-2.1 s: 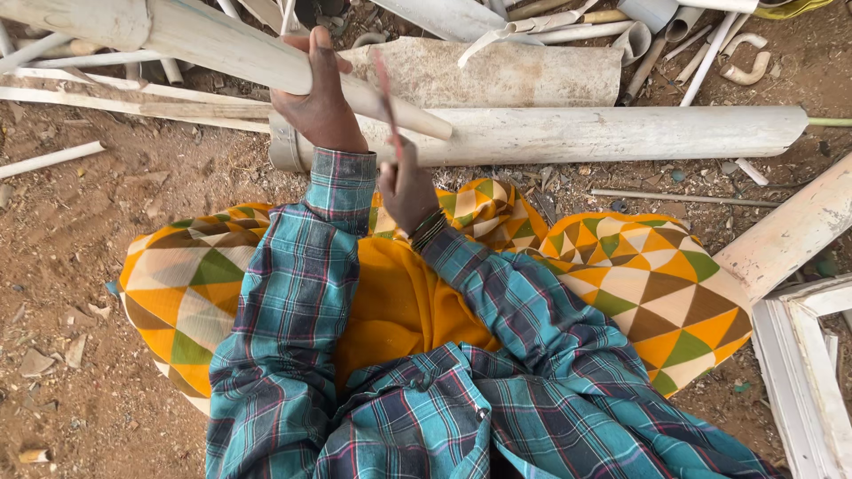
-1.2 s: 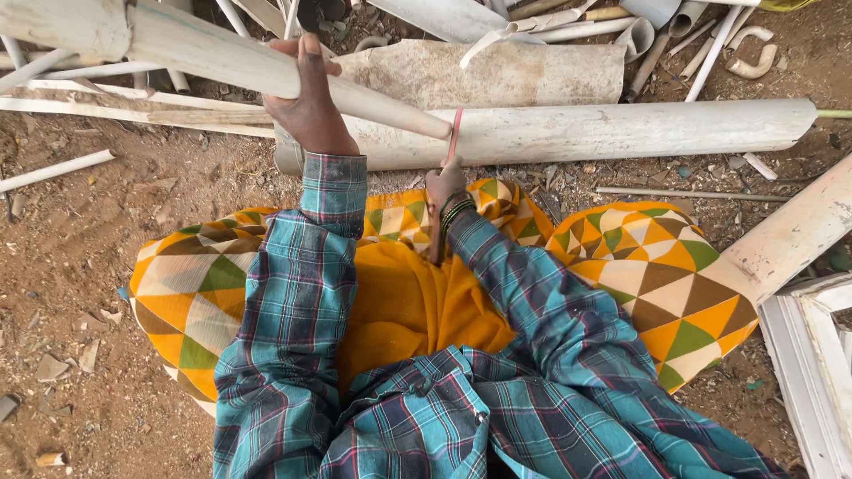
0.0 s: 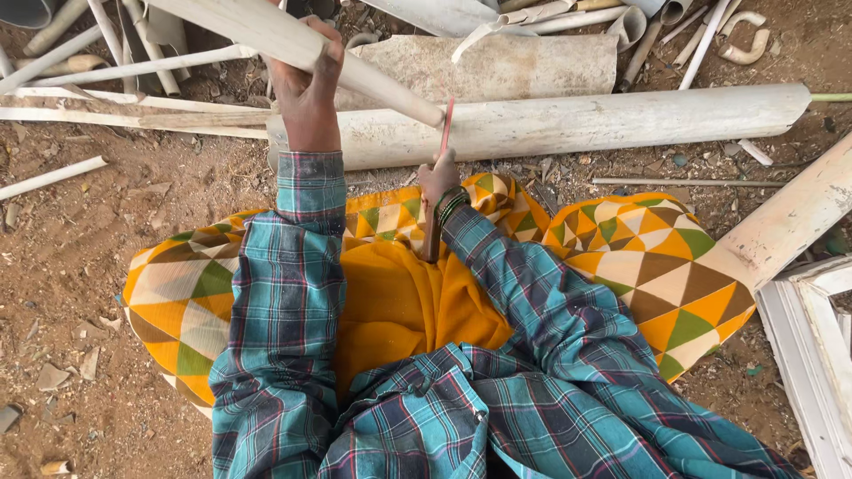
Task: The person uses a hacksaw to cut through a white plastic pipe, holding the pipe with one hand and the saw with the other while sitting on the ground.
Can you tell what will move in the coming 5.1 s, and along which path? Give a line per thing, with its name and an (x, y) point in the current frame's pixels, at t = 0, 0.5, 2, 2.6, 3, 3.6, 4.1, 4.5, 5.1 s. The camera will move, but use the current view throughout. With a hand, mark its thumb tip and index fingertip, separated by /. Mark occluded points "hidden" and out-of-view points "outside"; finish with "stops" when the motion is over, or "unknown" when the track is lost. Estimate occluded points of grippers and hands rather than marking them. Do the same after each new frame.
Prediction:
white plastic pipe with coupling: (286, 37) (237, 66) (253, 68) (229, 83) (225, 83) (227, 79) (231, 80) (227, 82) (250, 58)
red hacksaw blade: (441, 170) (407, 149) (408, 166) (400, 142) (403, 157) (394, 149) (377, 149) (384, 150) (405, 157)
left hand: (338, 45)/(321, 30) (334, 52)/(318, 42) (329, 63)/(321, 72) (313, 63)/(299, 74) (305, 56)/(293, 69) (314, 57)/(298, 69) (327, 66)/(312, 76) (316, 62)/(302, 72) (345, 65)/(328, 46)
right hand: (421, 156)/(437, 137) (397, 156)/(405, 131) (391, 165)/(401, 148) (389, 161)/(398, 140) (392, 170)/(404, 150) (384, 160)/(391, 139) (376, 171)/(387, 146) (380, 171)/(390, 148) (390, 160)/(399, 141)

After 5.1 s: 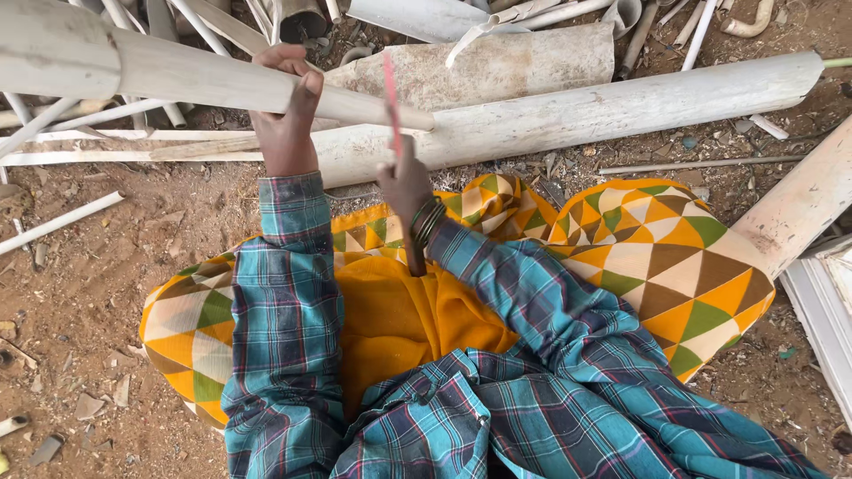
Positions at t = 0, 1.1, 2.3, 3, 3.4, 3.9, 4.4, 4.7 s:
white plastic pipe with coupling: (226, 82) (237, 106) (229, 110) (230, 108) (225, 107) (244, 75) (235, 80) (240, 84)
red hacksaw blade: (401, 160) (433, 166) (426, 159) (408, 150) (393, 150) (378, 153) (390, 167) (363, 164)
left hand: (319, 78)/(302, 61) (322, 82)/(315, 89) (313, 87)/(298, 91) (285, 85)/(293, 96) (290, 79)/(282, 84) (326, 77)/(297, 65) (315, 83)/(282, 72) (314, 85)/(283, 73)
right hand: (386, 164)/(394, 144) (409, 158)/(422, 135) (403, 154)/(414, 130) (393, 160)/(403, 142) (379, 166)/(387, 145) (376, 175)/(384, 153) (384, 185)/(394, 161) (370, 194)/(377, 169)

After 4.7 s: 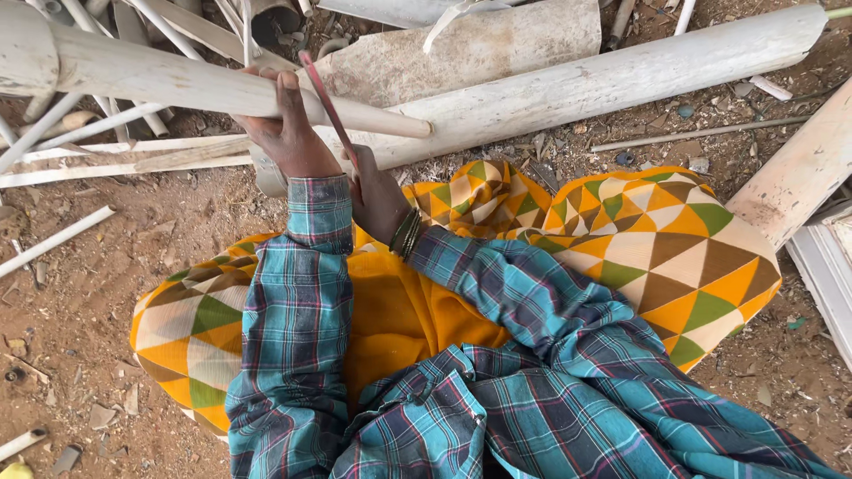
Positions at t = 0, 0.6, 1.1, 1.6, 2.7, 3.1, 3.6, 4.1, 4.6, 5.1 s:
white plastic pipe with coupling: (210, 87) (206, 92) (219, 76) (208, 90) (217, 87) (212, 87) (206, 87) (191, 82) (193, 82) (202, 73)
red hacksaw blade: (351, 156) (423, 170) (377, 149) (369, 156) (351, 143) (343, 143) (389, 148) (421, 161) (388, 147) (356, 137)
left hand: (286, 80)/(254, 70) (276, 76)/(244, 69) (311, 74)/(253, 66) (284, 75)/(273, 72) (299, 81)/(265, 75) (296, 85)/(259, 74) (298, 77)/(270, 68) (274, 69)/(262, 69) (280, 75)/(270, 71) (293, 70)/(285, 68)
right hand: (362, 186)/(366, 160) (401, 163)/(412, 140) (367, 170)/(371, 147) (369, 177)/(371, 154) (362, 181)/(365, 154) (352, 183)/(353, 153) (378, 152)/(383, 124) (397, 151)/(408, 137) (376, 152)/(383, 123) (355, 164)/(354, 138)

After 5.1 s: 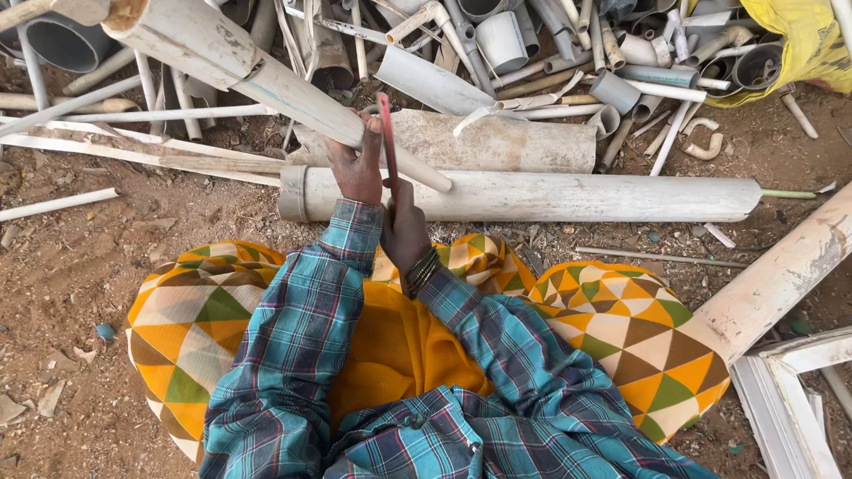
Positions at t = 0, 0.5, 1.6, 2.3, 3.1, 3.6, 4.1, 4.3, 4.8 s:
white plastic pipe with coupling: (300, 104) (288, 106) (291, 105) (281, 102) (304, 94) (315, 95) (300, 96) (280, 98) (260, 111)
red hacksaw blade: (395, 189) (417, 208) (400, 194) (429, 218) (436, 227) (420, 204) (397, 202) (442, 231) (426, 221)
left hand: (376, 124)/(362, 120) (362, 122)/(340, 116) (368, 124)/(353, 118) (359, 116)/(333, 109) (377, 127)/(357, 110) (387, 120)/(339, 108) (365, 131)/(342, 104) (352, 129)/(324, 100) (335, 116)/(315, 116)
right hand: (387, 211)/(394, 189) (403, 208)/(414, 192) (399, 210)/(404, 188) (415, 206)/(422, 191) (423, 214)/(430, 200) (407, 212)/(417, 195) (393, 217)/(399, 199) (424, 224)/(434, 212) (412, 217)/(420, 202)

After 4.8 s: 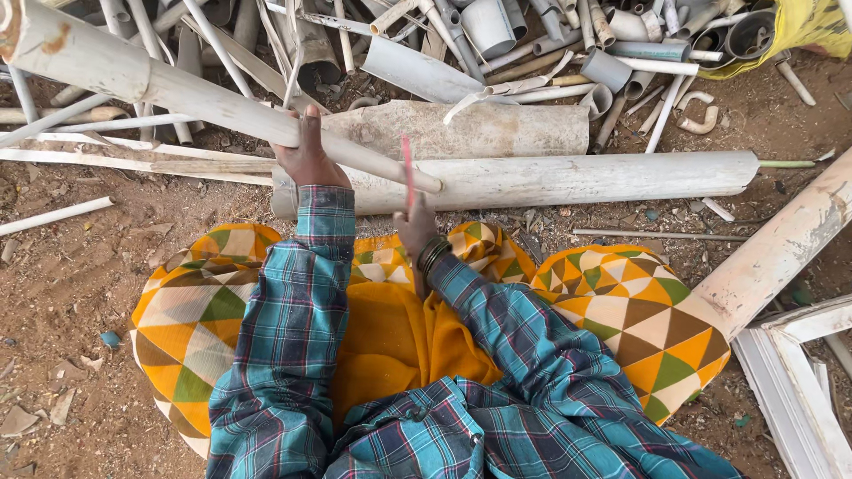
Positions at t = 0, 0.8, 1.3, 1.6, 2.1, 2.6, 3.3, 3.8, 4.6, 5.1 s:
white plastic pipe with coupling: (233, 110) (264, 114) (260, 113) (266, 113) (274, 113) (268, 115) (267, 111) (260, 115) (259, 111) (267, 112)
red hacksaw blade: (413, 213) (405, 201) (378, 197) (395, 194) (384, 196) (417, 218) (381, 197) (408, 210) (422, 220) (407, 207)
left hand: (310, 111)/(290, 113) (343, 109)/(324, 115) (340, 115)/(319, 116) (347, 113)/(326, 116) (357, 114)/(340, 123) (348, 115)/(331, 121) (351, 117)/(337, 123) (345, 114)/(328, 118) (341, 110)/(327, 116) (351, 109)/(340, 117)
right hand: (398, 210)/(406, 195) (394, 205)/(400, 190) (377, 213)/(384, 196) (383, 208)/(389, 189) (373, 214)/(382, 196) (397, 207)/(407, 192) (376, 215)/(384, 194) (394, 211)/(406, 193) (402, 213)/(415, 199) (391, 206)/(401, 189)

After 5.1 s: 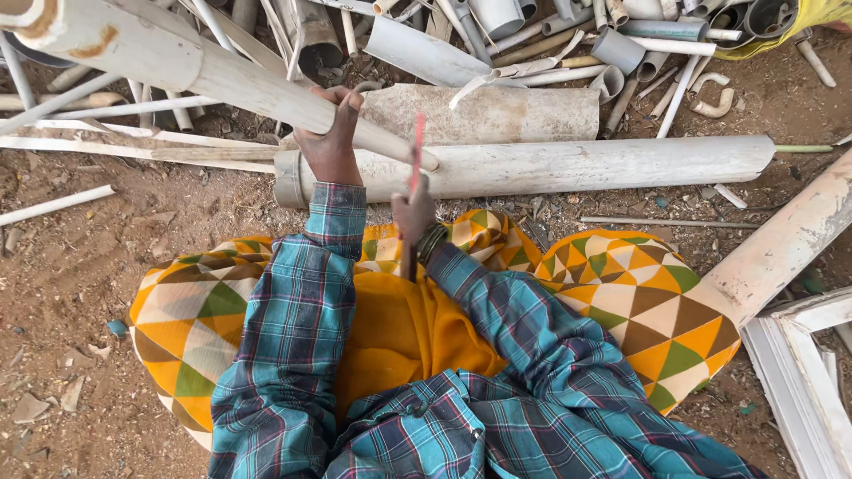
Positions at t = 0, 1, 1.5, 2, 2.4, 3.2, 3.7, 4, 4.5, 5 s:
white plastic pipe with coupling: (270, 93) (273, 80) (277, 66) (287, 69) (312, 62) (289, 72) (280, 82) (287, 80) (287, 88) (290, 94)
red hacksaw blade: (413, 194) (406, 191) (426, 207) (402, 188) (411, 187) (398, 184) (395, 172) (415, 184) (403, 169) (439, 196)
left hand: (359, 91)/(347, 100) (353, 93)/(330, 87) (345, 91)/(324, 70) (356, 93)/(329, 73) (383, 111)/(351, 91) (376, 106)/(338, 96) (366, 104)/(335, 99) (378, 106)/(348, 106) (374, 107)/(350, 111) (369, 115)/(352, 105)
right hand: (397, 193)/(407, 176) (394, 201)/(408, 180) (410, 205)/(420, 195) (388, 195)/(396, 174) (395, 195)/(405, 177) (388, 195)/(393, 174) (390, 181)/(392, 171) (409, 170)/(400, 172) (399, 164)/(392, 177) (435, 171)/(427, 178)

